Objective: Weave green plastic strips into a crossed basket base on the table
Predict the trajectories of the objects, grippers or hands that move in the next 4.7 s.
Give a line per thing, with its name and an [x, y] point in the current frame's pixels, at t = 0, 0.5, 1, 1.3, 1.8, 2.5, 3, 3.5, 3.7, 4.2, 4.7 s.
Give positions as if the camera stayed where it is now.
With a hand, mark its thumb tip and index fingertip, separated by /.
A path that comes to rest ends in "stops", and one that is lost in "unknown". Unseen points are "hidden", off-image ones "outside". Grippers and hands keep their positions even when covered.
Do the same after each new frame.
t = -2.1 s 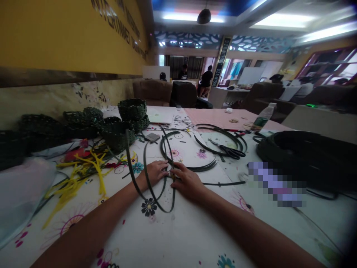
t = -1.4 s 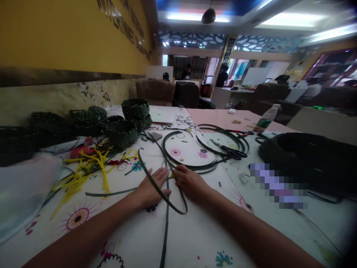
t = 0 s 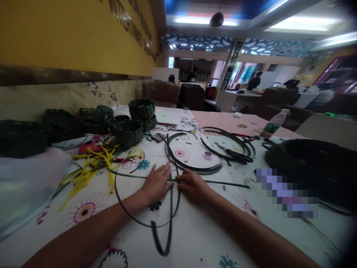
yellow twist tie: [136, 156] [136, 156] [136, 156] [136, 156] [136, 156] [136, 156] [136, 156] [132, 151] [134, 147] [143, 149] [173, 168]
left hand: [173, 183]/[173, 168] [173, 186]/[173, 174] [174, 185]/[174, 175] [174, 186]/[173, 182] [174, 189]/[175, 178] [174, 189]/[175, 178] [174, 189]/[174, 176] [174, 188]/[176, 173] [173, 189]/[173, 179] [174, 189]/[172, 178] [173, 188]/[169, 177]
right hand: [179, 185]/[175, 182] [180, 182]/[175, 175] [180, 182]/[175, 172] [180, 182]/[176, 180] [180, 183]/[177, 183] [180, 184]/[176, 181] [153, 164]/[150, 165] [136, 152]/[136, 154] [140, 147]/[138, 150] [147, 152]/[144, 147] [183, 171]/[181, 168]

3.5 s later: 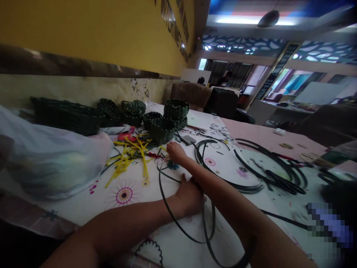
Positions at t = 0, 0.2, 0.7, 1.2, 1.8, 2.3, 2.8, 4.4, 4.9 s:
crossed green plastic strips: [204, 194] [206, 194] [205, 193] [206, 192] [207, 192] [207, 192] [206, 190] [199, 187] [202, 183]
yellow twist tie: [165, 148] [171, 145] [185, 149] [211, 176] [211, 184] [212, 181] [209, 182] [165, 153] [165, 153]
red twist tie: [155, 156] [155, 156] [155, 156] [155, 156] [155, 156] [155, 156] [155, 156] [154, 148] [221, 176]
left hand: [209, 197]/[211, 181] [207, 198]/[205, 186] [207, 198]/[205, 186] [205, 196]/[202, 183] [206, 195]/[201, 185] [207, 196]/[201, 190] [205, 194]/[202, 189] [202, 190]/[199, 188] [203, 188]/[201, 187]
right hand: [169, 150]/[168, 152] [176, 146]/[173, 148] [189, 153]/[185, 148] [225, 182]/[225, 178] [219, 182]/[222, 187] [223, 180]/[224, 184] [219, 183]/[220, 186] [157, 145]/[156, 147] [222, 178]/[220, 175]

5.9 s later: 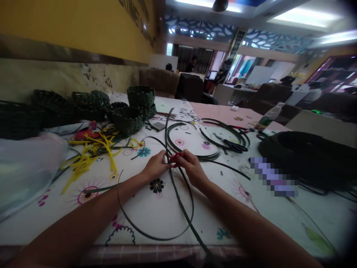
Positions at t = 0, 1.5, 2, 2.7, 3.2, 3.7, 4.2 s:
red twist tie: [173, 159] [173, 162] [171, 163] [169, 166] [171, 166] [172, 165] [174, 162]
left hand: [171, 166]/[167, 162] [172, 165]/[170, 169] [172, 164]/[170, 169] [172, 164]/[174, 165] [172, 166]/[173, 170] [172, 165]/[171, 164] [173, 165]/[174, 165]
right hand: [176, 156]/[179, 160] [176, 163]/[177, 167] [170, 173]/[169, 173] [174, 166]/[180, 173] [176, 165]/[181, 172] [178, 161]/[178, 167] [177, 159]/[177, 166]

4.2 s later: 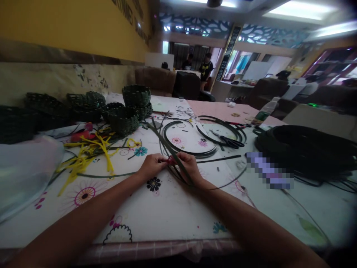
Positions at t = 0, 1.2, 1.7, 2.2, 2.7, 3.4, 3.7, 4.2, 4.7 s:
crossed green plastic strips: [172, 162] [171, 163] [170, 161] [170, 162] [167, 160] [165, 158] [166, 156] [171, 158] [172, 158]
red twist tie: [170, 160] [171, 162] [168, 160] [165, 160] [162, 156] [161, 156] [162, 155] [168, 161] [169, 160]
left hand: [169, 163]/[170, 163] [168, 164]/[169, 166] [168, 162]/[166, 167] [165, 158]/[168, 161] [165, 156]/[165, 159] [160, 154]/[159, 157] [161, 152]/[159, 155] [170, 157]/[168, 158] [173, 158]/[170, 158]
right hand: [172, 157]/[172, 164] [175, 153]/[169, 159] [169, 163]/[166, 161] [177, 162]/[177, 167] [170, 165]/[166, 168] [170, 163]/[168, 169] [173, 163]/[173, 169] [168, 160]/[166, 165] [167, 163]/[167, 166]

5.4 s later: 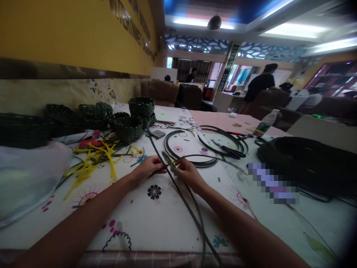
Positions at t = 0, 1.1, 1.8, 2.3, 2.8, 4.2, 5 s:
crossed green plastic strips: [168, 167] [168, 172] [170, 171] [169, 175] [171, 172] [169, 174] [171, 170]
red twist tie: [166, 167] [166, 172] [168, 171] [166, 178] [168, 172] [167, 174] [169, 170]
left hand: [168, 165]/[166, 165] [171, 172]/[169, 167] [167, 172]/[168, 172] [167, 176]/[169, 182] [167, 173]/[167, 171] [166, 174]/[165, 177] [167, 170]/[168, 168]
right hand: [171, 169]/[174, 168] [167, 174]/[171, 174] [170, 173]/[173, 173] [168, 177]/[170, 177] [171, 173]/[173, 173] [169, 175]/[171, 175] [170, 169]/[173, 171]

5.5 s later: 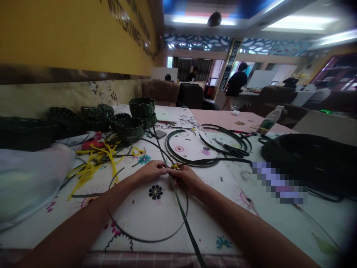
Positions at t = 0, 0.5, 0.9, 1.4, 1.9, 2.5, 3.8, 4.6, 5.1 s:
left hand: [170, 171]/[167, 174] [172, 171]/[166, 175] [173, 170]/[165, 174] [172, 170]/[165, 174] [174, 173]/[168, 176] [169, 170]/[168, 167] [170, 170]/[169, 169] [160, 167]/[163, 169] [162, 168]/[164, 171]
right hand: [168, 171]/[172, 171] [167, 178]/[169, 178] [168, 179]/[171, 177] [169, 180]/[174, 180] [167, 177]/[167, 177] [169, 169]/[172, 177] [166, 171]/[168, 176] [182, 168]/[181, 169] [212, 146]/[206, 146]

